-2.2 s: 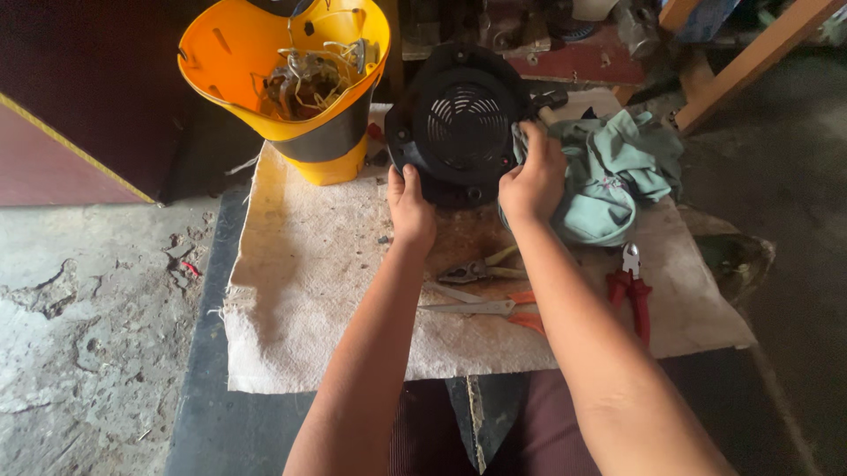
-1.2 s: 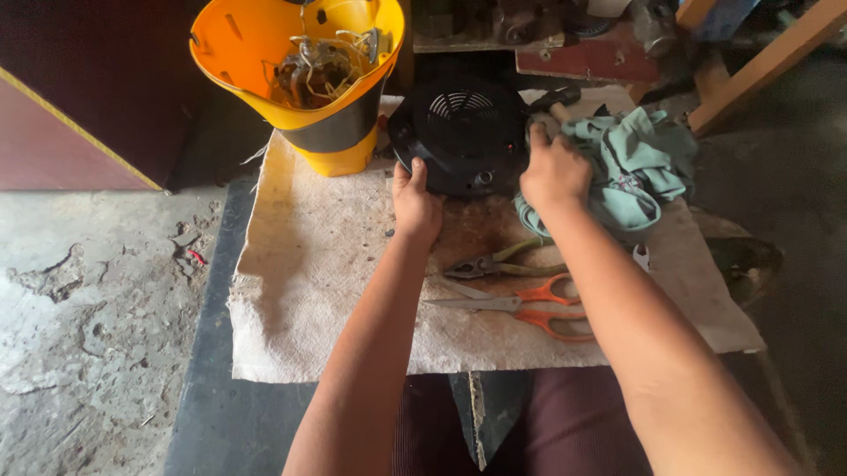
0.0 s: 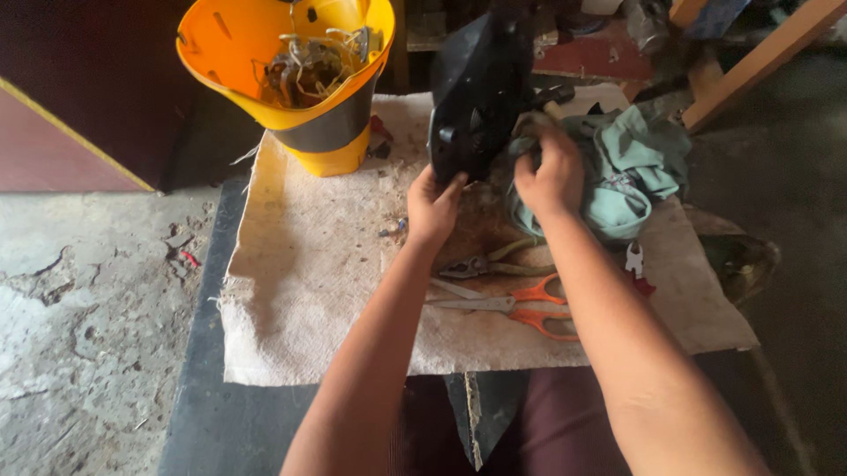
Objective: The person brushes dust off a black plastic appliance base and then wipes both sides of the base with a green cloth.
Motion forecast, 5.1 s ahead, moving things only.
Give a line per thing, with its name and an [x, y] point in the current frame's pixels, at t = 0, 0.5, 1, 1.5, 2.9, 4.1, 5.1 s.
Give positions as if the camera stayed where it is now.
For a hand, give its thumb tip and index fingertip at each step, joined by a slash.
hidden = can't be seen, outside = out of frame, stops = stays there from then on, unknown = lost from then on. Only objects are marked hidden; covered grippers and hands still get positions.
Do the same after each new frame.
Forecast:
black plastic appliance base: [479, 99] [496, 119] [486, 123] [488, 118] [467, 137] [472, 134] [450, 136]
left hand: [465, 173]/[463, 159] [437, 188]/[445, 176] [424, 172]/[449, 154] [403, 167]/[393, 150] [403, 166]/[388, 157] [410, 177]/[397, 150] [407, 170]/[381, 147]
right hand: [528, 152]/[530, 128] [533, 147]/[549, 111] [576, 143]/[563, 121] [567, 141]/[560, 116] [529, 156]/[529, 141] [561, 148]/[545, 120] [532, 156]/[524, 139]

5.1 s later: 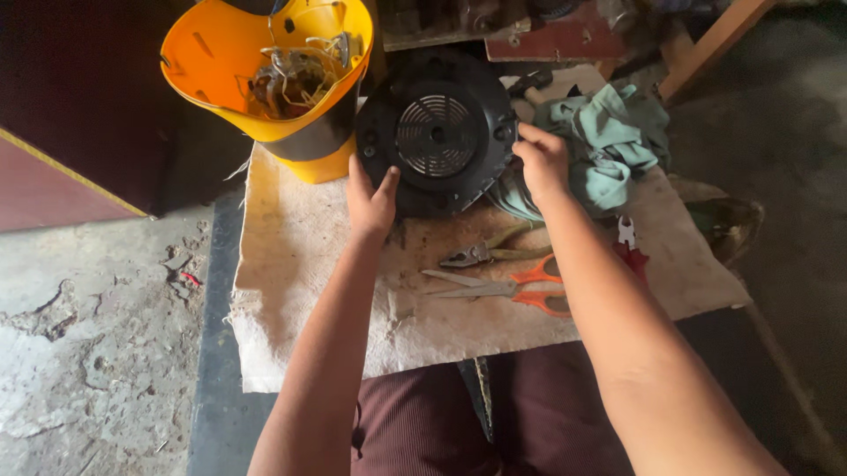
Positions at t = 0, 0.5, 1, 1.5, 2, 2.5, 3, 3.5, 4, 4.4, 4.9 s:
black plastic appliance base: [435, 132] [447, 126] [476, 175] [469, 174] [466, 167] [455, 145] [468, 128] [468, 109] [478, 117] stops
left hand: [397, 169]/[369, 149] [401, 170]/[388, 149] [402, 183]/[404, 153] [399, 182]/[397, 151] [395, 177]/[371, 152] [417, 159]/[417, 158] [433, 166]/[432, 152] [423, 153]/[440, 154] [449, 173]/[441, 176] [418, 189]/[409, 150] [389, 247]/[393, 231]
right hand: [517, 144]/[507, 129] [517, 139]/[520, 126] [541, 127]/[545, 121] [534, 130]/[531, 126] [518, 141]/[526, 128] [527, 142]/[534, 135] [519, 144]/[515, 136] [463, 173]/[462, 143] [481, 153]/[468, 148] stops

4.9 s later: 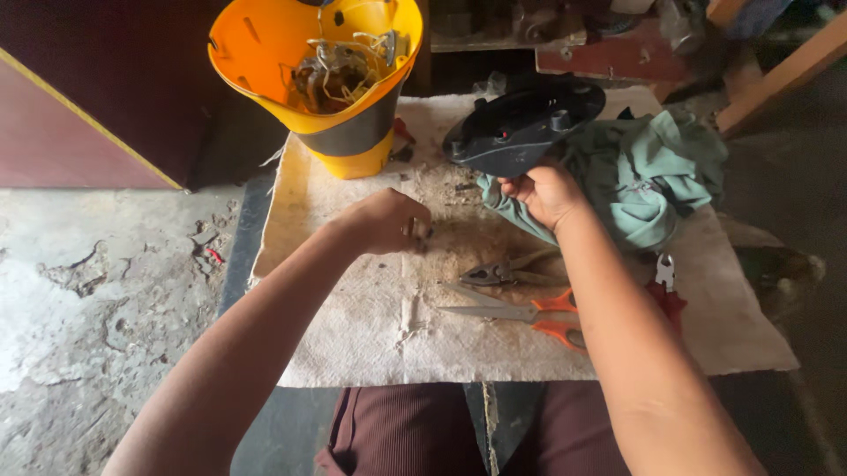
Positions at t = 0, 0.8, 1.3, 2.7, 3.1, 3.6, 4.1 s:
black plastic appliance base: [524, 124] [525, 124] [527, 123] [528, 139] [536, 139] [543, 147] [530, 148]
left hand: [411, 249]/[418, 232] [453, 188]/[448, 171] [431, 181]/[429, 142] [439, 192]/[439, 140] [471, 193]/[475, 131] [468, 187]/[465, 159] [467, 188]/[459, 161]
right hand: [514, 162]/[506, 162] [516, 162]/[507, 157] [517, 160]/[508, 158] [520, 153]/[509, 155] [513, 163]/[506, 155] [509, 175]/[503, 168] [501, 181]/[496, 176]

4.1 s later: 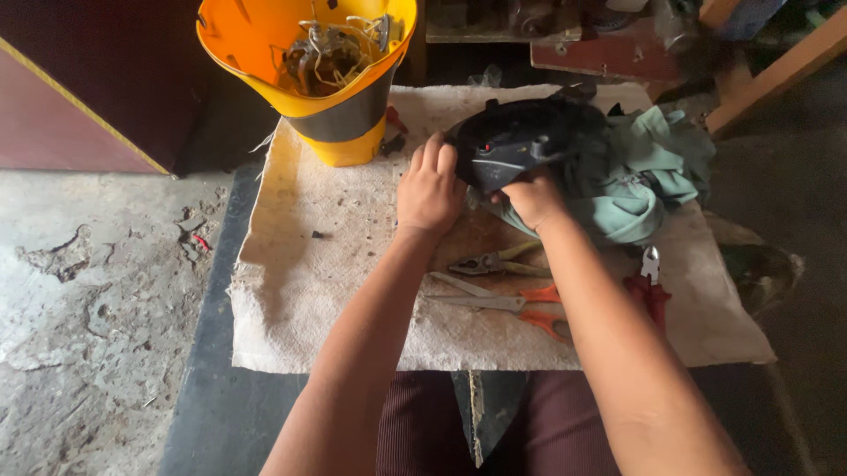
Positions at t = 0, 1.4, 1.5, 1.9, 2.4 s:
black plastic appliance base: [523, 140] [506, 108] [506, 106] [518, 93] [496, 105]
left hand: [459, 179]/[451, 151] [464, 195]/[467, 139] [466, 193]/[461, 138] [438, 157]/[421, 124] [492, 202]/[459, 137]
right hand: [493, 174]/[489, 168] [504, 156]/[496, 150] [505, 153]/[498, 152] [525, 144]/[504, 141] [483, 165]/[485, 153]

